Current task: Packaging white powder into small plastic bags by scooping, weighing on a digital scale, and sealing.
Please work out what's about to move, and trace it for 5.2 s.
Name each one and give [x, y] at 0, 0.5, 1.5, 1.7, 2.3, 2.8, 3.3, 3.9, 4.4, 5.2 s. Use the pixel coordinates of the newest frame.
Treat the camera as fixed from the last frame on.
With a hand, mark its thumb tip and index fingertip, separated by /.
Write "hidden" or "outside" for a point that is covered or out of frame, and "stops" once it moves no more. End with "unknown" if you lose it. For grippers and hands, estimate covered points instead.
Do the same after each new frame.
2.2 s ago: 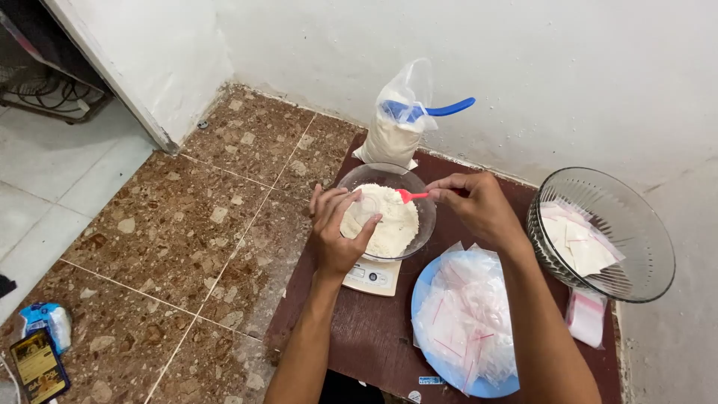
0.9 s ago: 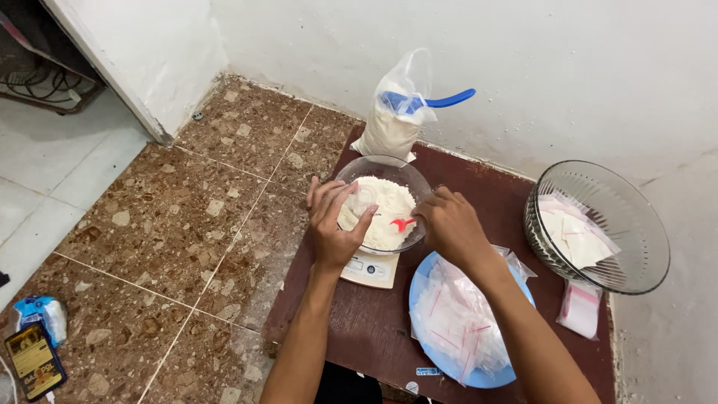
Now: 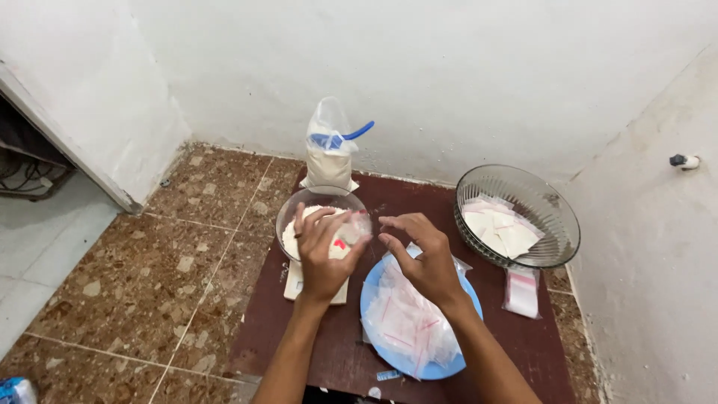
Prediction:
small clear zip bag: [356, 228] [419, 254] [439, 257] [439, 261] [452, 300] [452, 310] [443, 322] [433, 312] [437, 317] [440, 321]
left hand: [372, 235]/[351, 214] [423, 260]/[407, 231] [432, 250]/[435, 254] [434, 253]/[434, 255] [453, 290]/[452, 289] [470, 335]/[461, 310] [479, 340]/[449, 353] [448, 337]/[438, 316] [436, 330]/[430, 312] [432, 323]/[427, 307]
right hand: [381, 236]/[380, 222] [441, 255]/[440, 253] [451, 252]/[449, 249] [445, 257]/[446, 255] [461, 287]/[462, 286] [470, 300]/[469, 295] [457, 333]/[451, 330] [446, 334]/[440, 336] [450, 344]/[439, 348] unknown

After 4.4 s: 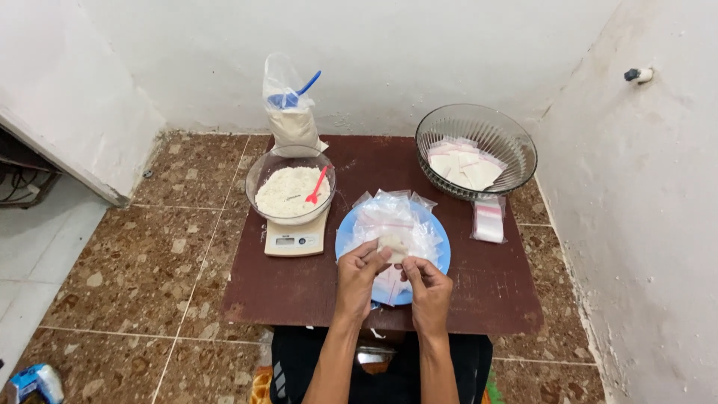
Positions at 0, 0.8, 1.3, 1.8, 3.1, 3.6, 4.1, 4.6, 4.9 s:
left hand: [391, 249]/[390, 238] [390, 246]/[387, 235] [393, 248]/[388, 238] [396, 249]/[390, 240] [388, 243]/[383, 234] [398, 240]/[385, 231] stops

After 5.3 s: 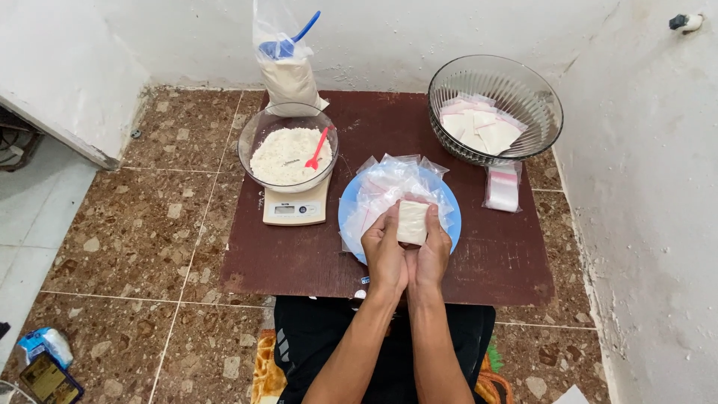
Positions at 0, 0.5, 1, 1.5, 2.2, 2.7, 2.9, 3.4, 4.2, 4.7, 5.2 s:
small clear zip bag: [412, 220] [414, 217] [411, 217] [407, 222] [407, 225] [404, 228] [403, 227] [406, 212] [435, 182] [497, 104] [478, 114]
left hand: [398, 207]/[404, 202] [401, 213]/[403, 207] [398, 211]/[400, 204] [357, 210]/[398, 196] [353, 208]/[404, 192] [354, 208]/[404, 192] [382, 208]/[402, 193] [408, 193]/[410, 182] [377, 166]/[384, 161] [373, 184]/[373, 184] [369, 188]/[367, 189]
right hand: [421, 211]/[397, 202] [422, 216]/[396, 207] [415, 217]/[389, 210] [419, 218]/[390, 211] [420, 220]/[389, 214] [419, 218]/[387, 213] [418, 220]/[384, 214] [433, 199]/[398, 192] [434, 175]/[426, 165] [487, 96]/[513, 95] [479, 107]/[485, 105]

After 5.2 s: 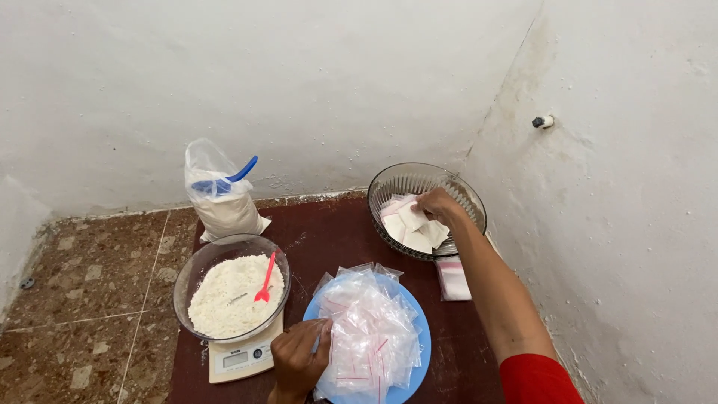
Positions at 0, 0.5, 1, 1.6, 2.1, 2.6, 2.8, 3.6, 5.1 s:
small clear zip bag: hidden hidden hidden [360, 307] [355, 307] [351, 324] [352, 328] [355, 320] [353, 317]
left hand: [329, 323]/[328, 325] [321, 319]/[322, 309] [332, 316]/[337, 316] [349, 326]/[340, 336] [349, 320]/[354, 309] [343, 331]/[353, 339] [343, 331]/[353, 339] [333, 327]/[349, 342] [346, 318]/[348, 320]
right hand: [412, 208]/[416, 204] [422, 197]/[421, 193] [370, 304]/[364, 296] [376, 297]/[376, 291] [370, 321]/[370, 314] [364, 318]/[357, 315] [358, 329]/[354, 327] [366, 323]/[367, 316] [355, 315]/[355, 309]

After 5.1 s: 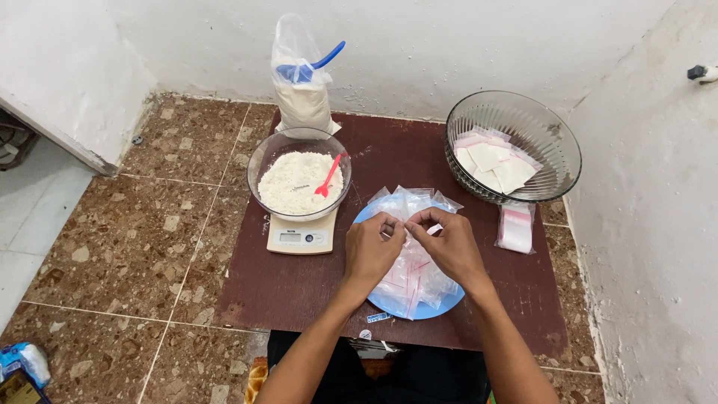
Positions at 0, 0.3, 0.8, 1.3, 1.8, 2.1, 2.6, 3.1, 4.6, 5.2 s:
small clear zip bag: [404, 229] [412, 215] [414, 215] [411, 218] [406, 224] [415, 227] [402, 209] [336, 204] [296, 119] [284, 122]
left hand: [398, 226]/[399, 230] [405, 221]/[401, 233] [407, 217]/[402, 231] [396, 220]/[394, 216] [420, 242]/[392, 198] [425, 244]/[414, 213] [398, 226]/[383, 205] [333, 208]/[336, 182] [301, 135]/[297, 101] [287, 134]/[286, 103]
right hand: [407, 226]/[408, 221] [423, 210]/[427, 211] [426, 212]/[416, 212] [431, 224]/[426, 210] [427, 229]/[421, 217] [419, 237]/[409, 224] [424, 211]/[417, 200] [406, 227]/[404, 230] [340, 167]/[344, 167] [344, 163]/[339, 158]

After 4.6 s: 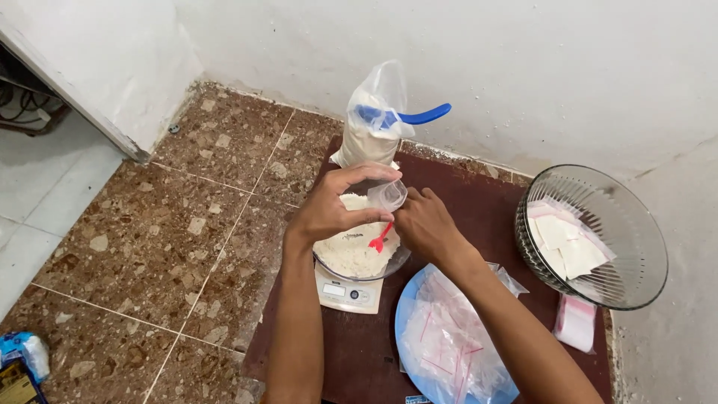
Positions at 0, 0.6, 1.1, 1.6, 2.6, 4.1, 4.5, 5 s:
small red plastic spoon: [383, 235] [377, 239] [390, 209] [376, 217] [380, 196] [414, 192] [377, 189] [405, 206]
small clear zip bag: [387, 196] [371, 194] [353, 189] [352, 191] [352, 195] [356, 195] [352, 195] [353, 188]
left hand: [394, 222]/[397, 181] [378, 216]/[382, 178] [365, 209]/[365, 174] [365, 212]/[363, 179] [366, 211]/[367, 184] [368, 211]/[367, 184] [364, 207]/[364, 184] [356, 202]/[356, 178]
right hand: [400, 224]/[403, 224] [406, 223]/[401, 215] [418, 209]/[415, 203] [397, 215]/[395, 206] [411, 208]/[404, 209] [451, 192]/[447, 191] [399, 189]/[397, 190] [434, 206]/[436, 201]

